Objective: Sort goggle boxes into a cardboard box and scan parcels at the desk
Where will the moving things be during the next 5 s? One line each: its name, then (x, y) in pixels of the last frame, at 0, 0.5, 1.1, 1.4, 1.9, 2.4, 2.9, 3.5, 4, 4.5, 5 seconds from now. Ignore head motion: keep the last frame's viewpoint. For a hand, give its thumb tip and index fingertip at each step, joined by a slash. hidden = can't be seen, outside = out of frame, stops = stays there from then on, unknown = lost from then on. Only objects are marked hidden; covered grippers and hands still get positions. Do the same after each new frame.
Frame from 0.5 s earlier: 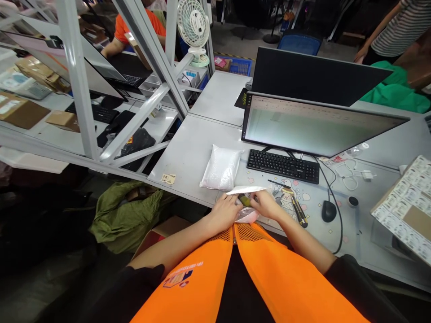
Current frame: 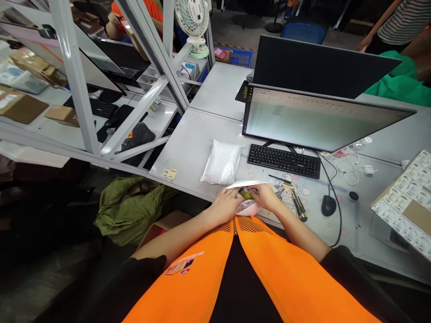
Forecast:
left hand: (240, 207)/(240, 203) (237, 205)/(241, 198) (238, 210)/(238, 206) (237, 211)/(233, 211) (235, 215)/(234, 213) (241, 213)/(245, 193) (238, 212)/(235, 206) (238, 213)/(236, 208) (238, 212)/(239, 198) (239, 211)/(240, 200) (237, 212)/(239, 204)
right hand: (251, 192)/(245, 189) (245, 196)/(243, 195) (245, 197)/(244, 195) (247, 195)/(244, 190) (248, 208)/(243, 193) (254, 199)/(246, 193) (255, 195)/(250, 190) (249, 198)/(246, 188) (251, 193)/(247, 188) (249, 194)/(245, 197) (248, 199)/(245, 200)

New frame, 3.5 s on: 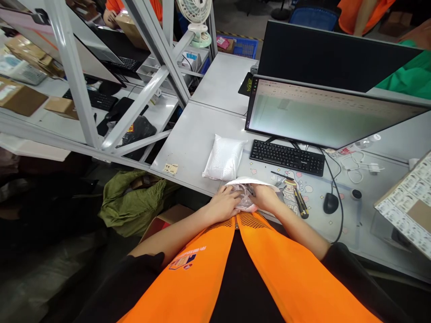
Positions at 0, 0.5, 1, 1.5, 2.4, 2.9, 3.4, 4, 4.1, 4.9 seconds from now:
left hand: (240, 210)/(238, 204) (240, 208)/(242, 194) (241, 207)/(242, 196) (239, 208)/(241, 200) (241, 204)/(241, 199) (242, 192)/(245, 192) (235, 200)/(244, 191) (241, 200)/(240, 200) (242, 201)/(242, 201) (246, 191)/(247, 189)
right hand: (252, 194)/(248, 184) (254, 189)/(250, 184) (251, 191)/(247, 193) (250, 196)/(247, 197) (254, 189)/(253, 190) (243, 188)/(244, 181) (249, 198)/(243, 196) (254, 212)/(243, 209) unknown

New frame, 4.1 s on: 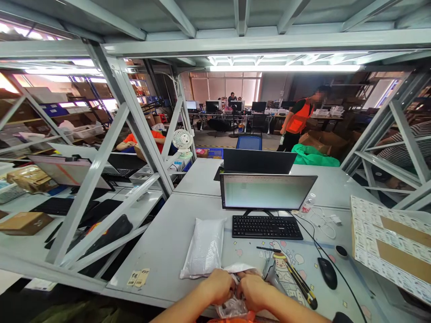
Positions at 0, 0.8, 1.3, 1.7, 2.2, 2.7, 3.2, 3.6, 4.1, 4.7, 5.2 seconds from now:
pinkish-white plastic mailer bag: (236, 294) (237, 285) (241, 282) (247, 280) (190, 250) (156, 253) (161, 259) (158, 252) stops
white mailer bag with blue contents: (204, 248) (204, 248) (204, 248) (204, 248) (204, 248) (202, 241) (197, 248) (201, 274) (199, 285) (194, 281) (199, 279)
left hand: (232, 296)/(233, 297) (234, 277)/(236, 275) (235, 265)/(238, 264) (249, 283)/(244, 253) (177, 235)/(179, 234) (147, 233)/(146, 235) (165, 234)/(163, 229) (196, 269)/(199, 265) (186, 303)/(185, 304) (181, 290)/(182, 286) (207, 302)/(212, 291)

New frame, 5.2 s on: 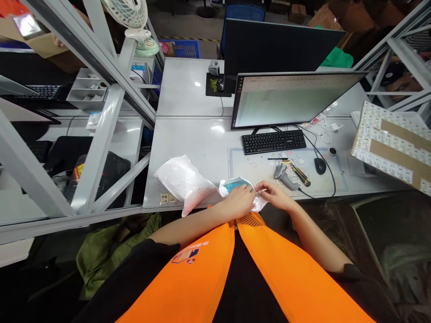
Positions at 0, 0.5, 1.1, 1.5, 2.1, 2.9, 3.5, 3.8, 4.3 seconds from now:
left hand: (253, 204)/(253, 197) (253, 208)/(253, 209) (252, 217)/(252, 220) (240, 200)/(246, 194) (237, 213)/(233, 216) (225, 200)/(228, 205) (223, 209)/(228, 206) (230, 217)/(234, 214) (230, 211)/(229, 211)
right hand: (258, 194)/(255, 191) (252, 200)/(252, 198) (250, 202)/(254, 201) (250, 200)/(253, 197) (232, 206)/(225, 187) (241, 192)/(233, 186) (251, 183)/(249, 176) (243, 203)/(242, 197) (245, 196)/(245, 192)

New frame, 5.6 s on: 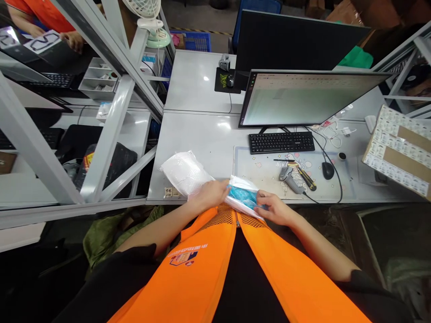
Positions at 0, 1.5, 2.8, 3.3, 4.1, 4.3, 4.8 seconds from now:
left hand: (229, 189)/(225, 190) (242, 199)/(238, 200) (238, 201)/(237, 194) (244, 196)/(243, 190) (245, 189)/(241, 185) (241, 191)/(241, 185) (243, 186)/(238, 185)
right hand: (254, 208)/(264, 213) (254, 190)/(247, 193) (244, 196)/(246, 189) (245, 187)/(249, 187) (247, 187)/(240, 183) (249, 190)/(243, 190) (248, 186)/(250, 187)

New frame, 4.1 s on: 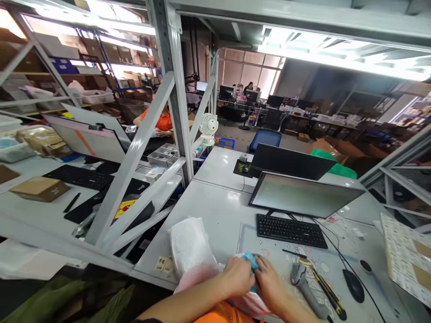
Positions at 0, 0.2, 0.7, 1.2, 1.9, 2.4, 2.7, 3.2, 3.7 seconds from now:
pinkish-white plastic mailer bag: (192, 254) (192, 254) (192, 254) (192, 254) (192, 254) (192, 254) (192, 254) (197, 248) (215, 224)
white mailer bag with blue contents: (249, 284) (248, 285) (253, 288) (251, 289) (249, 288) (250, 280) (243, 277) (232, 222) (238, 233)
left hand: (253, 276)/(249, 271) (249, 278)/(249, 271) (251, 273)/(245, 270) (249, 284)/(247, 278) (245, 278)/(242, 275) (246, 269)/(243, 263) (230, 281)/(235, 267) (193, 242)/(190, 242) (214, 219)/(210, 216)
right hand: (255, 277)/(247, 269) (257, 280)/(250, 280) (256, 275)/(258, 279) (255, 283)/(251, 281) (251, 282)/(250, 282) (265, 272)/(266, 250) (247, 293)/(251, 264) (243, 240)/(244, 231) (242, 234)/(250, 225)

